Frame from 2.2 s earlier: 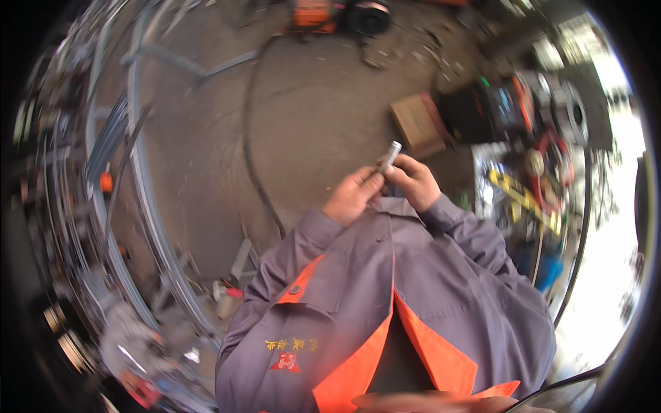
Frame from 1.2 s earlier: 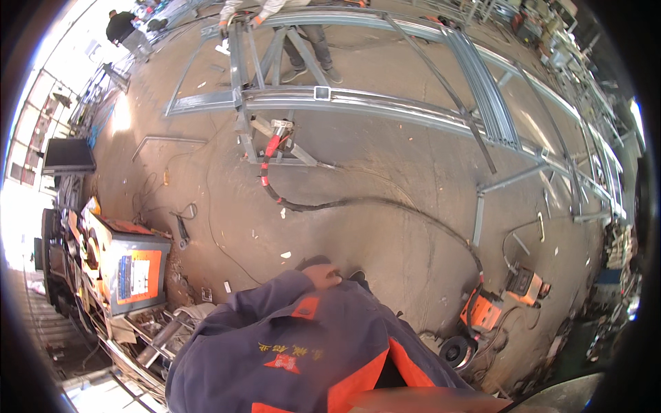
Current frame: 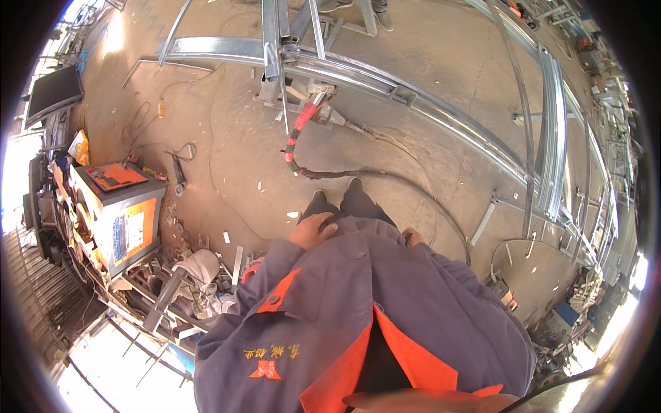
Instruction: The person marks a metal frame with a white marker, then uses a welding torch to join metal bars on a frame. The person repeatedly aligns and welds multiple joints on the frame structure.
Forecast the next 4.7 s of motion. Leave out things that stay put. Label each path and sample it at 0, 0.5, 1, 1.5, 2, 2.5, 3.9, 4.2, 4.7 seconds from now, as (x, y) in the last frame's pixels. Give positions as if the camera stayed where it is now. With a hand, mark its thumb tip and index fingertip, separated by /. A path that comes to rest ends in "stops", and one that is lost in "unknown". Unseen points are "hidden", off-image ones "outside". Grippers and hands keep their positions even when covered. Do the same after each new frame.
thin galvanized metal bar: (316, 27) (316, 27) (316, 27) (328, 10) (322, 15) (324, 15) (323, 15) (321, 14) outside
left hand: (333, 228)/(328, 216) (329, 201)/(325, 190) (308, 150)/(304, 149) (316, 32)/(300, 33) (321, 46)/(303, 51) stops
right hand: (402, 237)/(400, 237) (410, 160)/(410, 153) (364, 90)/(367, 67) (363, 96)/(364, 68) (363, 97)/(364, 67) (365, 97)/(364, 67) (365, 97)/(364, 65) (365, 101)/(365, 69) (363, 98)/(364, 71)

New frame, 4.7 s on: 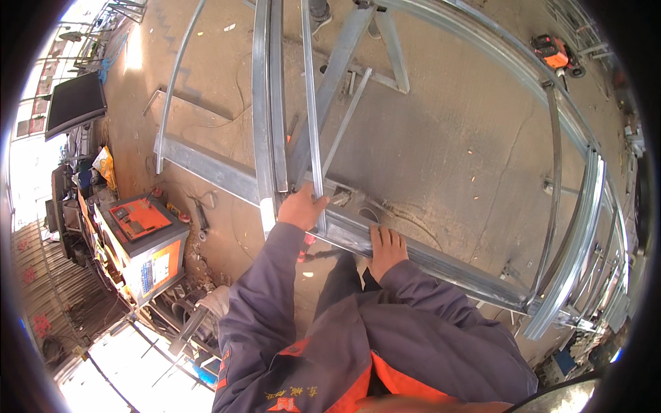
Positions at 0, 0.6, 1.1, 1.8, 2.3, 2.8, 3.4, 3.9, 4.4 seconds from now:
thin galvanized metal bar: (311, 103) (314, 93) (313, 140) (309, 153) (314, 136) (316, 144) (315, 144) (312, 113) (311, 105)

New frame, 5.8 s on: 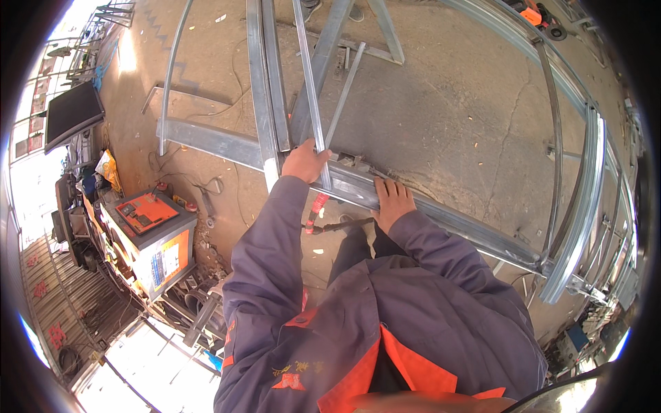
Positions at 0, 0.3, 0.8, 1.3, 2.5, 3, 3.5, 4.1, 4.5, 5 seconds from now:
welding torch with red-taped handle: (321, 201) (321, 201) (321, 201) (321, 201) (337, 192) (345, 197) (359, 282) (508, 290) (416, 169) (392, 157)
thin galvanized metal bar: (309, 77) (309, 77) (309, 77) (307, 73) (323, 149) (323, 149) (323, 149) (323, 149) (320, 131) (320, 138)
left hand: (328, 152)/(313, 151) (328, 152)/(313, 152) (328, 153)/(313, 152) (328, 153)/(314, 151) (320, 309)/(322, 308) (315, 300)/(316, 294) (353, 311)/(355, 293) (344, 211)/(342, 196) (325, 143)/(308, 134) (328, 150)/(311, 152)
right hand: (374, 211)/(378, 178) (374, 211)/(378, 179) (374, 211)/(378, 179) (375, 211)/(379, 178) (331, 177)/(344, 175) (334, 205)/(345, 203) (350, 295)/(352, 285) (509, 304)/(500, 268) (422, 185)/(418, 181) (399, 170)/(392, 170)

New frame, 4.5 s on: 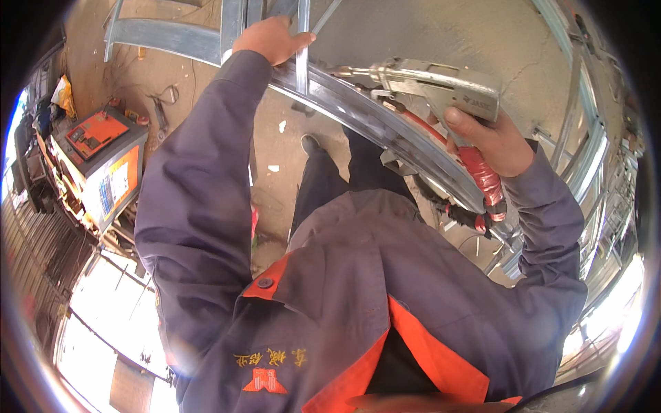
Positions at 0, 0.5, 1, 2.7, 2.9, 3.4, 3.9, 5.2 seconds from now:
welding torch with red-taped handle: (444, 91) (408, 78) (398, 76) (403, 89) (404, 89) (413, 94) (496, 103) hidden
thin galvanized metal bar: (304, 26) (302, 33) (301, 31) (305, 26) (303, 29) (302, 35) (303, 44) (303, 44)
left hand: (308, 40)/(287, 28) (311, 47)/(287, 48) (310, 48)/(285, 49) (315, 43)/(296, 47) (312, 46)/(291, 45) (308, 47)/(283, 48) (267, 44)/(252, 55) (325, 222)/(323, 216)
right hand: (447, 114)/(433, 107) (415, 86)/(397, 85) (406, 84)/(391, 88) (405, 103)/(389, 96) (408, 104)/(392, 100) (419, 111)/(404, 106) (496, 115)/(486, 125) (461, 132)/(463, 130)

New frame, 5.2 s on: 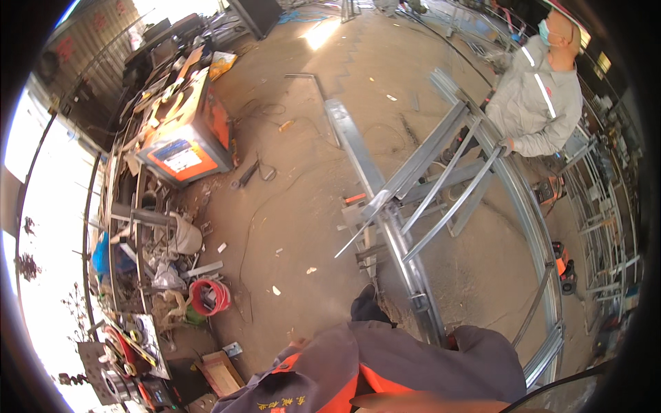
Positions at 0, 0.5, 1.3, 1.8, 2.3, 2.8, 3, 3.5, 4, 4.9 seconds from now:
left hand: (311, 340)/(309, 338) (294, 390)/(295, 389) (330, 398)/(338, 396) outside outside unknown
right hand: (446, 327)/(446, 328) (367, 269)/(367, 262) (207, 380)/(212, 372) outside outside outside outside outside outside outside

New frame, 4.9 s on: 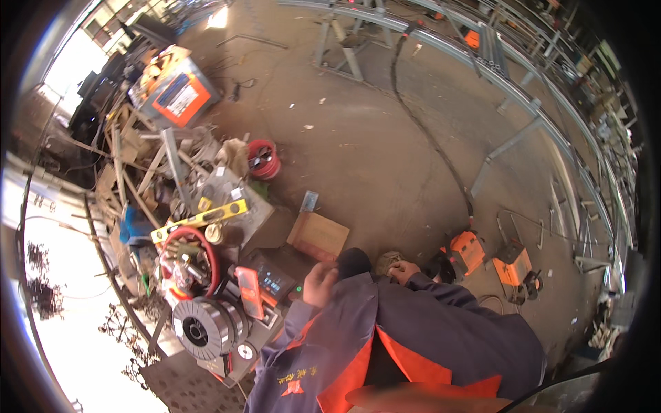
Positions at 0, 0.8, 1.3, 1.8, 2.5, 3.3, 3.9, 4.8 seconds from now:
left hand: (331, 271)/(333, 265) (348, 181)/(352, 178) (358, 109)/(358, 113) (367, 58)/(368, 63) (352, 23)/(353, 26) (367, 7)/(360, 10) (367, 9)/(360, 11) (371, 6)/(372, 5)
right hand: (390, 270)/(390, 267) (386, 196)/(387, 199) (380, 133)/(380, 139) (388, 87)/(389, 94) (378, 42)/(379, 48) (394, 17)/(394, 17) stops

